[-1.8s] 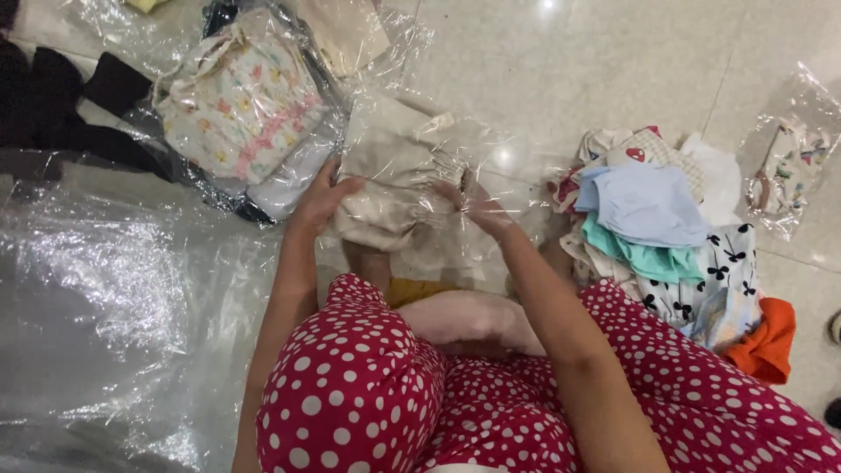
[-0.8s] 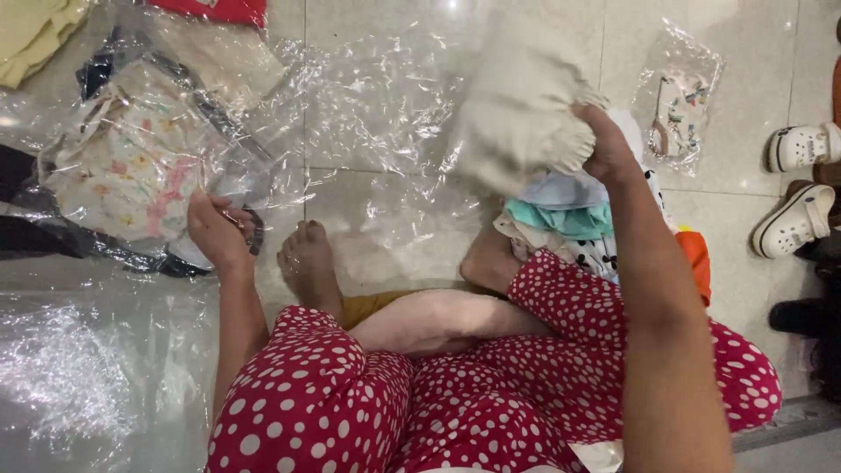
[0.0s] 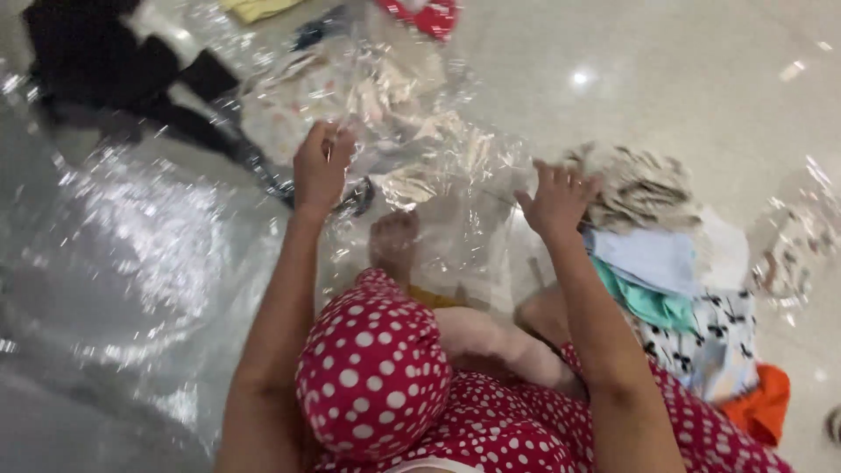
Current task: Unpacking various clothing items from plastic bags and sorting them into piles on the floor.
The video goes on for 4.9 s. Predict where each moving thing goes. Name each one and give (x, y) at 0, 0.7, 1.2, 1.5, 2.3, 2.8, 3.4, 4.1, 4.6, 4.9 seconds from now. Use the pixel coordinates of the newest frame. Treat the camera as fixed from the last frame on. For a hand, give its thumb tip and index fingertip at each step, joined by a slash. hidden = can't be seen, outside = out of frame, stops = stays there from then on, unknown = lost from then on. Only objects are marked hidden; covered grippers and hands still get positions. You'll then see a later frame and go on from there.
clear plastic bag: (427, 151) (168, 252) (131, 285) (127, 275) hidden hidden hidden hidden hidden hidden
floral print garment: (302, 105) (302, 105) (302, 105) (302, 105) (302, 115) (416, 183) (415, 116) (384, 156) (395, 159) (399, 183)
clear plastic bag: (302, 105) (302, 105) (302, 105) (302, 105) (298, 109) (412, 177) (434, 135) (416, 150) (433, 151) (433, 178)
left hand: (347, 136)/(340, 133) (66, 173)/(44, 144) (210, 273)/(169, 257) (204, 285)/(185, 268) (256, 142)/(264, 151) (368, 228)/(372, 230) (373, 219)/(386, 189) (356, 167)/(335, 176) (355, 156)/(349, 158) (359, 164)/(348, 167)
right hand: (520, 194)/(542, 158) (280, 255)/(287, 213) (252, 291)/(264, 256) (305, 237)/(298, 221) (369, 206)/(366, 199) (440, 178)/(454, 169) (397, 230)/(417, 148) (487, 132)/(514, 113) (548, 121)/(542, 124) (477, 200)/(464, 177)

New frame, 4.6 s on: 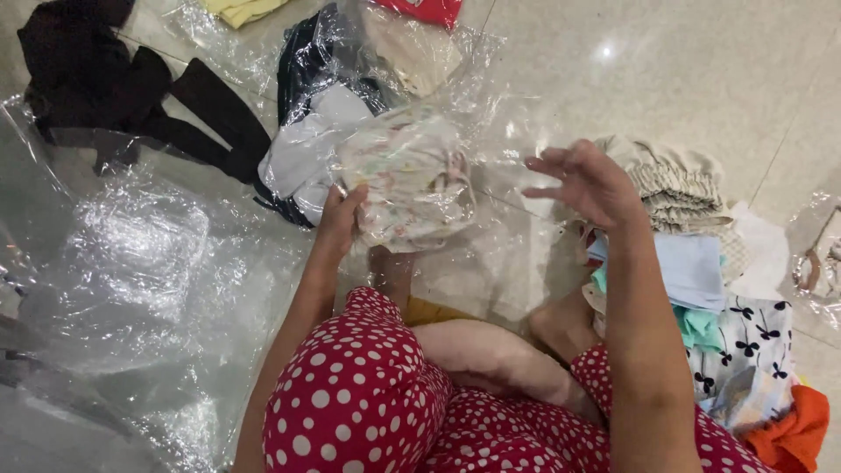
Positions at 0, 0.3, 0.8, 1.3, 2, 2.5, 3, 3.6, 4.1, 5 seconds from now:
floral print garment: (407, 180) (414, 203) (440, 202) (705, 293) (682, 289) stops
clear plastic bag: (447, 173) (451, 199) (473, 207) (460, 230) (109, 354) (125, 365) (90, 308) hidden hidden hidden
cream garment: (414, 53) (414, 53) (414, 53) (414, 53) (414, 53) (414, 53) (414, 53) (376, 73) (396, 161) (435, 175)
clear plastic bag: (434, 59) (434, 59) (434, 59) (434, 59) (434, 59) (434, 59) (434, 59) (404, 89) (417, 174) (450, 168)
left hand: (364, 185)/(358, 186) (369, 190)/(359, 190) (371, 183)/(376, 188) (327, 194)/(341, 183) (178, 316)/(143, 327) (193, 301)/(172, 283) (226, 226)/(229, 224) (354, 129)/(364, 137) (355, 226)/(367, 231) (361, 220)/(365, 216)
right hand: (574, 152)/(567, 156) (496, 231)/(481, 202) (478, 229)/(448, 210) (729, 294)/(736, 286) (310, 274)/(319, 264) (221, 302)/(226, 261) (318, 249)/(318, 233) (374, 226)/(372, 217) (389, 201)/(409, 164) (426, 239)/(411, 239)

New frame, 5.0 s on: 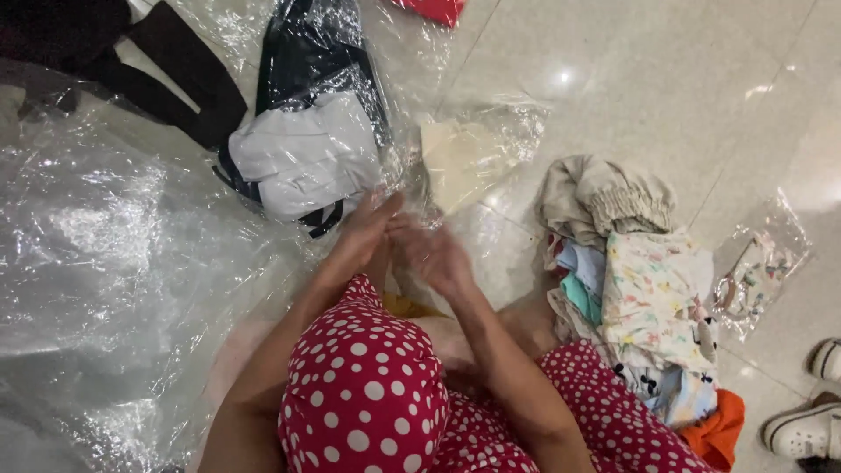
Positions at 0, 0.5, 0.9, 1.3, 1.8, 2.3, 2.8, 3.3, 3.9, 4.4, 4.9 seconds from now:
cream garment: (463, 160) (424, 189) (410, 182) (411, 189) (418, 192) (418, 214) (646, 224) (651, 245) stops
clear plastic bag: (470, 158) (441, 174) (446, 169) (446, 180) (441, 193) (472, 228) (489, 178) (392, 160) outside (52, 244) hidden
left hand: (391, 190)/(384, 188) (348, 158)/(343, 156) (367, 156)/(304, 121) (353, 179)/(347, 182) (371, 175)/(359, 172) (400, 168)/(390, 173) (372, 159)/(379, 168) (342, 224)/(352, 203) (202, 271)/(195, 235) (180, 243)/(164, 233) (374, 221)/(362, 185)
right hand: (445, 221)/(428, 219) (482, 156)/(494, 131) (486, 174)/(531, 154) (506, 188)/(512, 190) (469, 208)/(464, 185) (429, 218)/(427, 221) (662, 239)/(689, 236) (426, 231)/(424, 223) (245, 256)/(245, 249) (341, 202)/(339, 182) (382, 157)/(399, 147)

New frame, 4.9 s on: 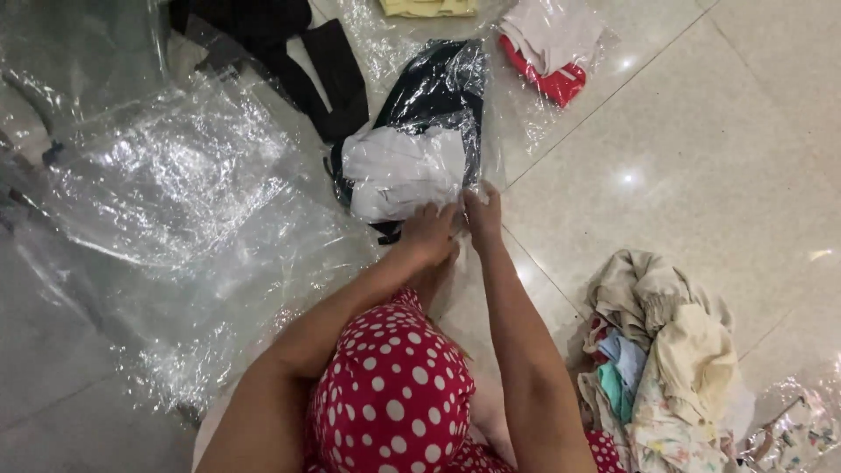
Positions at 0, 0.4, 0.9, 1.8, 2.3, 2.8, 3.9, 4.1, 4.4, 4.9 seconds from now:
white top with dark trim: (403, 173) (440, 218) (473, 227) (495, 217) (514, 217) (509, 216) (529, 197) (534, 200) (534, 200) (522, 206)
clear plastic bag: (418, 177) (454, 222) (485, 231) (502, 222) (510, 222) (503, 225) (528, 216) (536, 216) (529, 215) (523, 217)
dark green garment: (440, 89) (474, 141) (502, 148) stops
clear plastic bag: (444, 83) (474, 129) (497, 135) stops
left hand: (450, 241)/(449, 207) (451, 277)/(456, 209) (439, 208)/(401, 161) (432, 208)/(420, 207) (441, 179)/(439, 191) (447, 166)/(437, 150) (483, 217)/(473, 209) (480, 203)/(457, 175) (457, 206)/(424, 188) (462, 199)/(436, 197)
right hand: (470, 189)/(485, 186) (510, 239)/(510, 241) (553, 258)/(565, 252) (557, 268)/(586, 254) (605, 256)/(620, 238) (664, 233)/(673, 219) (579, 279)/(610, 277) (558, 273)/(561, 283) (550, 262)/(541, 268) (547, 244)/(570, 240)

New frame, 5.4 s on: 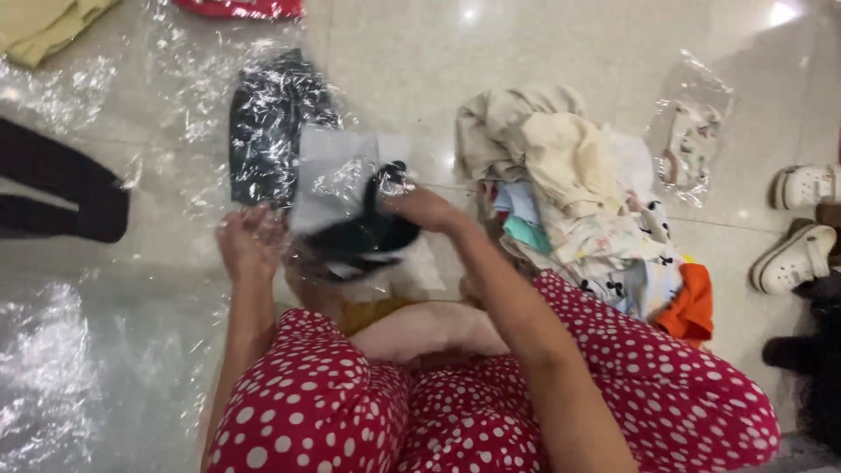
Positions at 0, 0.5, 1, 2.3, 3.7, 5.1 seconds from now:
white top with dark trim: (355, 197) (572, 168) (568, 184) stops
clear plastic bag: (335, 204) (303, 187) (263, 241) (44, 404) hidden hidden
dark green garment: (276, 131) (276, 131) (276, 131) (267, 171) (265, 220) (301, 223)
clear plastic bag: (269, 116) (269, 116) (269, 116) (265, 149) (285, 225) (293, 235)
left hand: (237, 210)/(246, 210) (246, 215)/(249, 213) (161, 239)/(173, 229) (156, 422)/(130, 414) (176, 292)/(196, 280) (325, 286)/(318, 251)
right hand: (392, 211)/(385, 196) (586, 186)/(636, 183) (401, 189)/(422, 149) (307, 215)/(306, 195) (259, 234)/(267, 191) (314, 206)/(331, 147)

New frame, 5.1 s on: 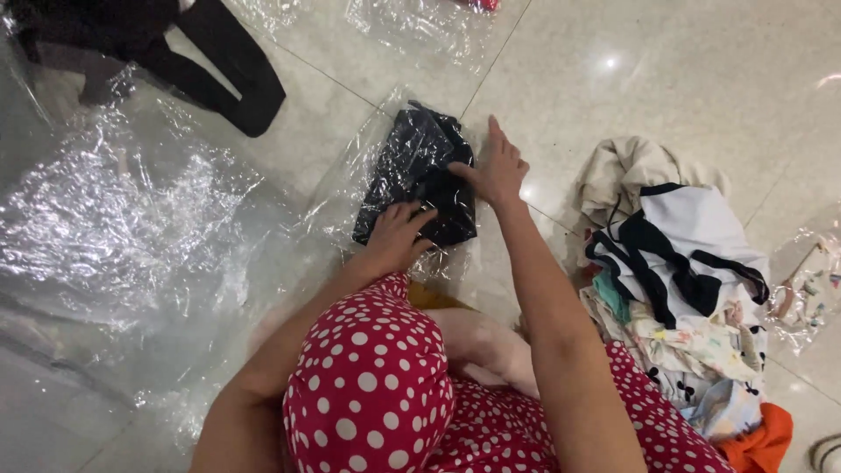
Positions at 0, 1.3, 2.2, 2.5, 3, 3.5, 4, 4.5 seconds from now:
dark green garment: (420, 177) (423, 151) (414, 149) (416, 150) (419, 160) (450, 177) (523, 211) (642, 250)
clear plastic bag: (401, 187) (446, 154) (442, 152) (442, 152) (445, 165) (451, 182) (531, 226) (579, 242)
left hand: (427, 242)/(434, 208) (358, 182)/(366, 172) (349, 177)/(350, 173) (349, 177)/(350, 174) (358, 172)/(346, 177) (402, 179)/(391, 193) (477, 207)/(461, 213) (490, 202)/(497, 203)
right hand: (451, 166)/(491, 121) (498, 203)/(533, 166) (526, 179)/(553, 163) (520, 195)/(538, 177) (489, 198)/(482, 181) (507, 157)/(484, 168) (567, 230)/(540, 224) (665, 285)/(656, 273)

